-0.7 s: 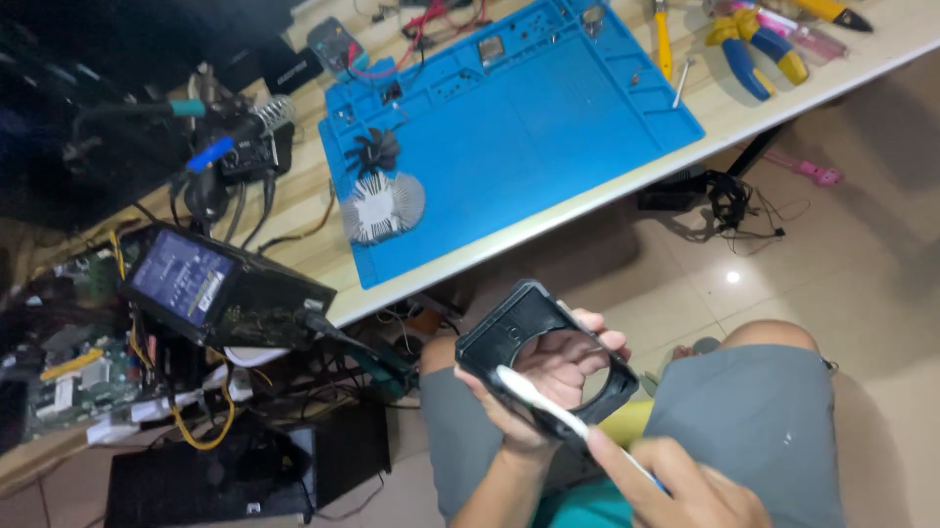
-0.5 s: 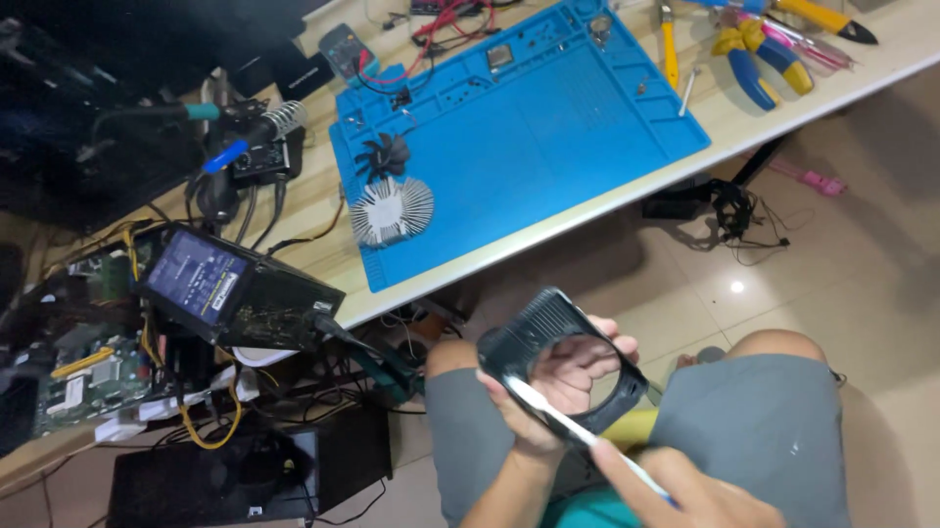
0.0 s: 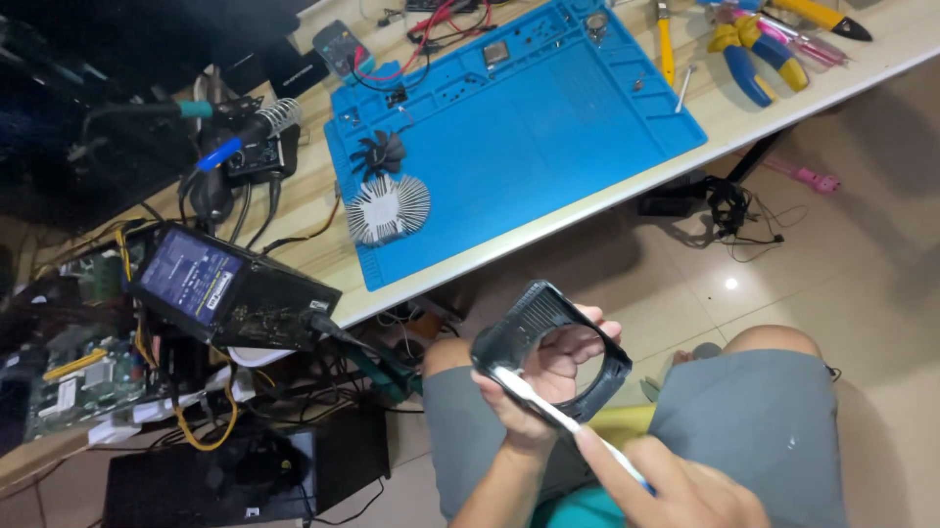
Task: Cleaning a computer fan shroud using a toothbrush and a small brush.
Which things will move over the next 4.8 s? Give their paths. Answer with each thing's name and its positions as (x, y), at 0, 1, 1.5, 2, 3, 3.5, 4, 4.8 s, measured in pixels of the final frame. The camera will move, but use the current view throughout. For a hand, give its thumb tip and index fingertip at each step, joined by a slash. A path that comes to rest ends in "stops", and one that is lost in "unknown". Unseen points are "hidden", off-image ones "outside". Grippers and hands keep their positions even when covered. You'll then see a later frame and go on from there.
black plastic fan shroud: (552, 359) (555, 360) (600, 404) (642, 456) (552, 356) (541, 350) (549, 342) (538, 336)
white and blue toothbrush: (574, 428) (623, 413) (715, 300) (633, 309) (647, 336) (649, 389) (632, 434) (631, 405)
left hand: (479, 380)/(573, 309) (497, 391)/(586, 317) (527, 359)/(658, 389) (607, 364)/(695, 496) (485, 355)/(556, 305) (476, 347)/(549, 296) (478, 340)/(548, 284) (455, 347)/(541, 277)
right hand: (645, 468)/(583, 416) (722, 491)/(639, 412) (710, 369)/(702, 316) (642, 360)/(620, 352) (683, 390)/(669, 349) (708, 434)/(665, 398) (678, 476)/(643, 438) (680, 446)/(651, 412)

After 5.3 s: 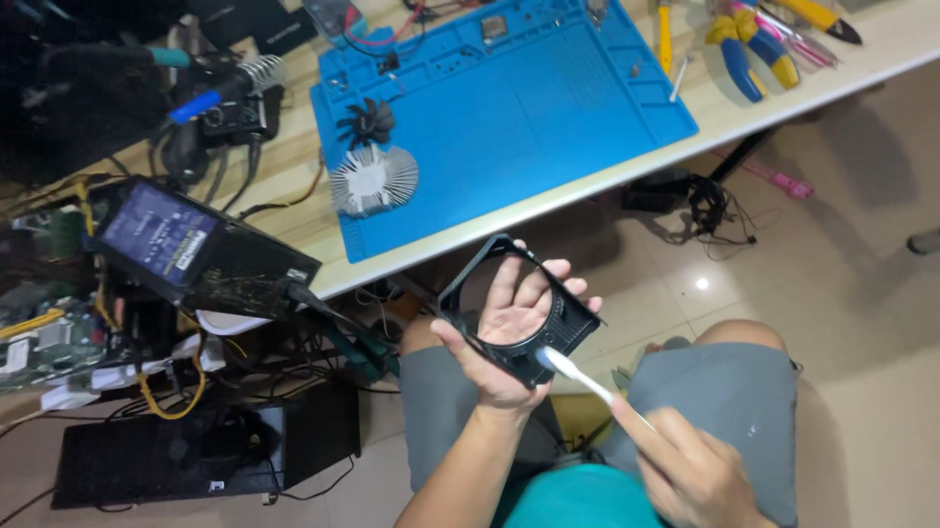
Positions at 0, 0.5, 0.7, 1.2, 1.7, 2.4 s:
black plastic fan shroud: (519, 312) (519, 313) (504, 314) (500, 321) (512, 320) (497, 317)
white and blue toothbrush: (602, 393) (583, 380) (612, 368) (604, 392) (594, 385) (599, 397)
left hand: (437, 327)/(519, 257) (438, 329)/(513, 255) (432, 335)/(501, 256) (422, 348)/(494, 263) (432, 341)/(510, 263) (415, 319)/(500, 261)
right hand: (653, 430)/(620, 401) (616, 427)/(590, 387) (651, 408)/(621, 375) (642, 433)/(619, 398) (630, 425)/(603, 392) (663, 440)/(612, 401)

